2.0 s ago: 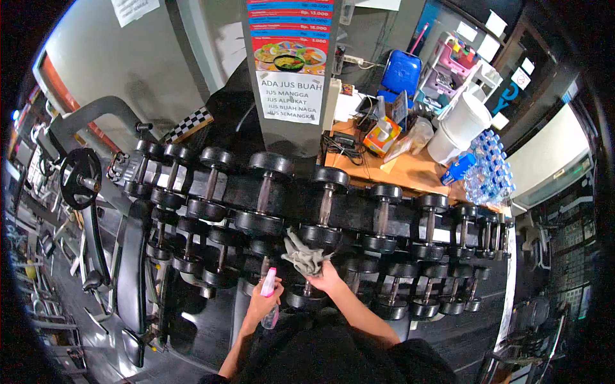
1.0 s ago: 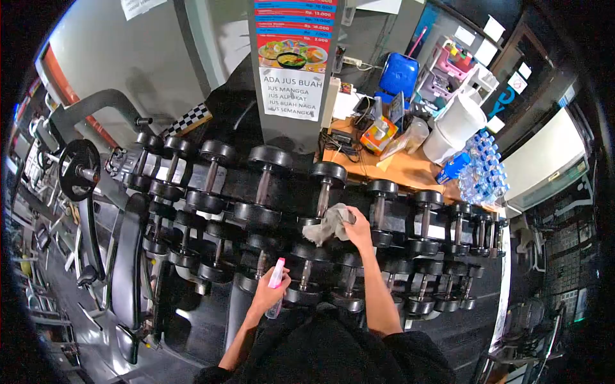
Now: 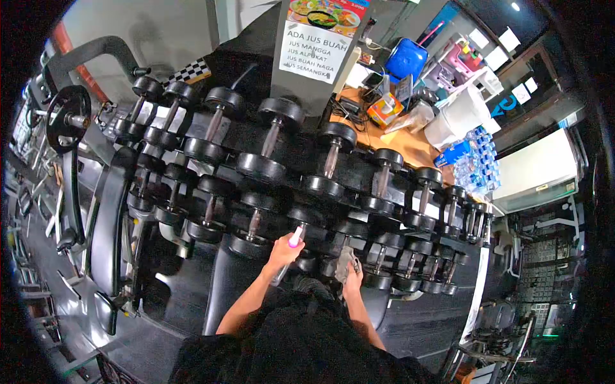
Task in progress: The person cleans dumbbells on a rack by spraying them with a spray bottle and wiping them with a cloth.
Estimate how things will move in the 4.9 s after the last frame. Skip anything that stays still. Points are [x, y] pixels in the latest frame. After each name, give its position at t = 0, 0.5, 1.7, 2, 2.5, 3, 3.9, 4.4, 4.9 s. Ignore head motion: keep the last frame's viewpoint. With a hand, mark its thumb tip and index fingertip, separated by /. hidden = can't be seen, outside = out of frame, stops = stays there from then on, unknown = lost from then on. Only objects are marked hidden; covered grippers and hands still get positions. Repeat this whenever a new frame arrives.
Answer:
clear spray bottle with pink and white nozzle: [289, 252] [298, 256] [294, 284] [295, 284] [286, 286] [292, 287] [278, 284] [269, 288] [283, 268]
grey cleaning cloth: [345, 263] [341, 241] [325, 218] [319, 216] [310, 213] [300, 209] [316, 234] [281, 223] [344, 239]
left hand: [303, 241]/[299, 240] [311, 245]/[308, 243] [305, 278]/[300, 275] [305, 278]/[302, 276] [295, 280]/[292, 279] [300, 281]/[297, 278] [288, 281]/[287, 275] [279, 284]/[277, 280] [293, 263]/[289, 260]
right hand: [349, 259]/[351, 254] [342, 241]/[345, 237] [326, 218]/[328, 210] [321, 201]/[324, 202] [321, 198]/[323, 199] [307, 208]/[305, 208] [323, 229]/[319, 223] [289, 219]/[285, 214] [349, 239]/[345, 232]

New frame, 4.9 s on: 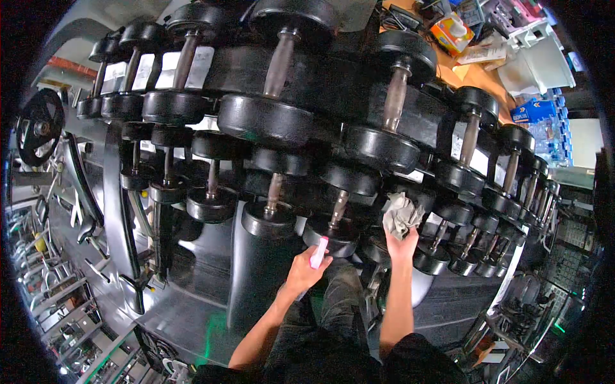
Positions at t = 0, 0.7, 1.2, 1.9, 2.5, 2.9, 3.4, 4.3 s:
clear spray bottle with pink and white nozzle: [314, 263] [319, 274] [301, 277] [300, 282] [290, 288] [299, 298] [302, 320] [299, 330]
grey cleaning cloth: [402, 215] [333, 210] [301, 213] [344, 219] [297, 213] [346, 242] [307, 230] [347, 248]
left hand: [330, 256]/[324, 250] [332, 270]/[328, 264] [313, 272]/[310, 266] [312, 278]/[308, 273] [301, 283]/[298, 279] [311, 290]/[307, 283] [310, 308]/[305, 303] [308, 322]/[303, 315]
right hand: [410, 217]/[405, 205] [333, 225]/[329, 212] [305, 215]/[308, 207] [347, 219]/[346, 213] [299, 213]/[297, 205] [356, 254]/[349, 238] [299, 248]/[297, 243] [342, 257]/[343, 245]

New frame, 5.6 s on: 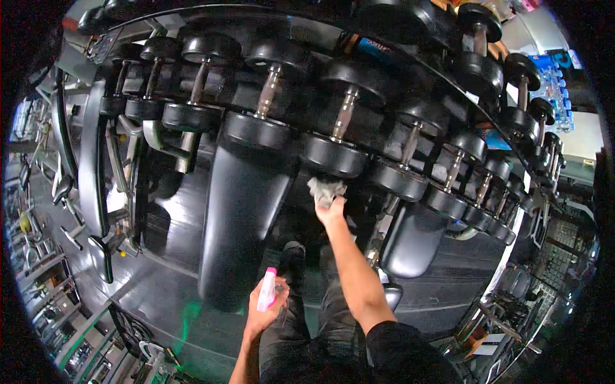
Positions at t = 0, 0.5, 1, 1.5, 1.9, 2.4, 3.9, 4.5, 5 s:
clear spray bottle with pink and white nozzle: [269, 296] [270, 289] [264, 289] [275, 300] [280, 316] [283, 363] outside [368, 363] [540, 106]
grey cleaning cloth: [326, 190] [343, 190] [317, 176] [307, 170] [315, 170] [406, 252] [416, 337] [447, 271] [518, 154]
left hand: [287, 290]/[283, 279] [287, 284]/[285, 275] [280, 282]/[277, 272] [292, 293]/[289, 282] [300, 308]/[298, 296] [309, 365]/[308, 350] outside [395, 368]/[412, 337] [549, 119]/[542, 89]
right hand: [338, 184]/[331, 176] [352, 186]/[348, 176] [331, 165]/[325, 158] [327, 156]/[315, 150] [329, 167]/[320, 158] [436, 252]/[417, 231] [437, 333]/[431, 325] [466, 270]/[462, 254] [530, 159]/[522, 139]

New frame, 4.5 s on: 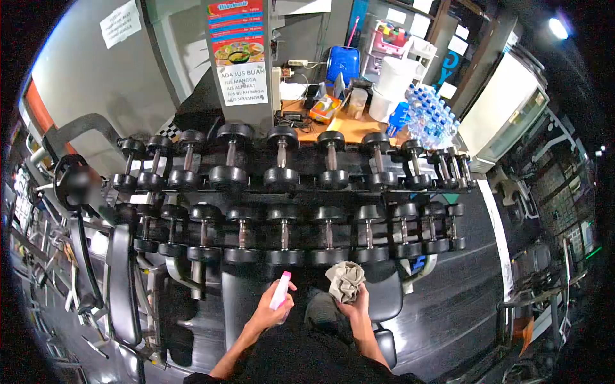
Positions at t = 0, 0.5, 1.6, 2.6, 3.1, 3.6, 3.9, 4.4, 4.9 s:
clear spray bottle with pink and white nozzle: [280, 297] [312, 199] [328, 172] [331, 178] [331, 178] [332, 175] [331, 177] [325, 178] [320, 217]
grey cleaning cloth: [345, 281] [365, 205] [325, 128] [349, 147] [327, 133] [328, 130] [317, 131] [340, 136] [338, 152]
left hand: [294, 301]/[292, 287] [325, 196]/[322, 185] [343, 160]/[337, 160] [343, 170]/[338, 167] [342, 171]/[338, 170] [342, 171]/[338, 167] [340, 173]/[336, 168] [335, 169]/[330, 164] [329, 205]/[323, 200]
right hand: [358, 276]/[348, 270] [377, 201]/[366, 196] [333, 135]/[325, 126] [347, 146]/[348, 144] [328, 132]/[328, 131] [334, 127]/[325, 126] [320, 131]/[320, 130] [347, 147]/[340, 135] [341, 140]/[334, 140]

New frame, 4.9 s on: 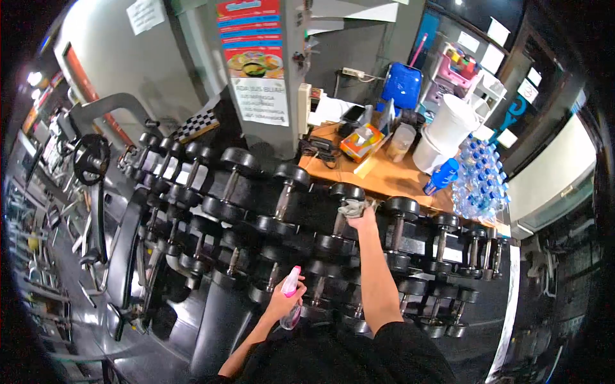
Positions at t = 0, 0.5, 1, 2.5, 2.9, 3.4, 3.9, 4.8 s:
clear spray bottle with pink and white nozzle: [290, 297] [277, 331] [269, 354] [298, 264] [301, 263] [320, 261] [308, 280] [286, 286]
grey cleaning cloth: [353, 208] [341, 259] [327, 306] [323, 204] [358, 203] [380, 241] [336, 223] [339, 219]
left hand: [305, 287]/[302, 277] [291, 322]/[288, 309] [283, 346]/[276, 334] [315, 260]/[313, 248] [316, 256]/[315, 246] [338, 251]/[334, 246] [324, 269]/[321, 262] [300, 273]/[297, 266]
right hand: [361, 195]/[353, 194] [353, 252]/[343, 246] [339, 296]/[326, 291] [332, 201]/[324, 192] [365, 204]/[361, 194] [392, 235]/[387, 230] [349, 231]/[342, 221] [346, 214]/[337, 207]

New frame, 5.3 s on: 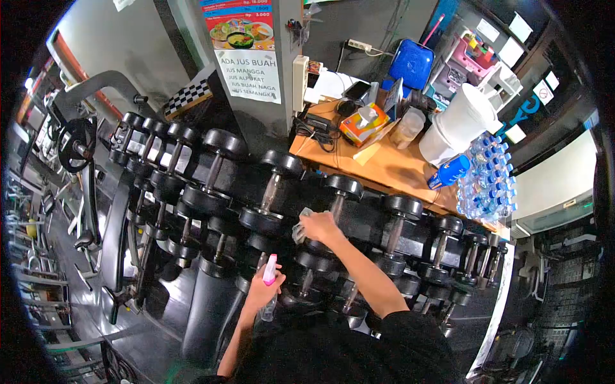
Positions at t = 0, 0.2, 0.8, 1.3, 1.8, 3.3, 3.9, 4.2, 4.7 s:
clear spray bottle with pink and white nozzle: [269, 286] [270, 286] [271, 294] [272, 296] [274, 293] [270, 318] [269, 318] [270, 321] [264, 323]
grey cleaning cloth: [302, 227] [311, 234] [326, 232] [340, 229] [311, 233] [332, 252] [302, 263] [308, 243] [336, 276]
left hand: [284, 274]/[280, 264] [284, 273]/[280, 263] [286, 282]/[283, 272] [286, 284]/[282, 274] [289, 282]/[285, 272] [285, 308]/[282, 296] [284, 308]/[280, 297] [284, 309]/[279, 299] [278, 312]/[274, 301]
right hand: [307, 226]/[304, 219] [332, 235]/[321, 223] [336, 232]/[340, 225] [343, 233]/[344, 221] [300, 244]/[294, 236] [334, 243]/[328, 242] [311, 259]/[304, 254] [321, 242]/[314, 233] [346, 273]/[340, 263]

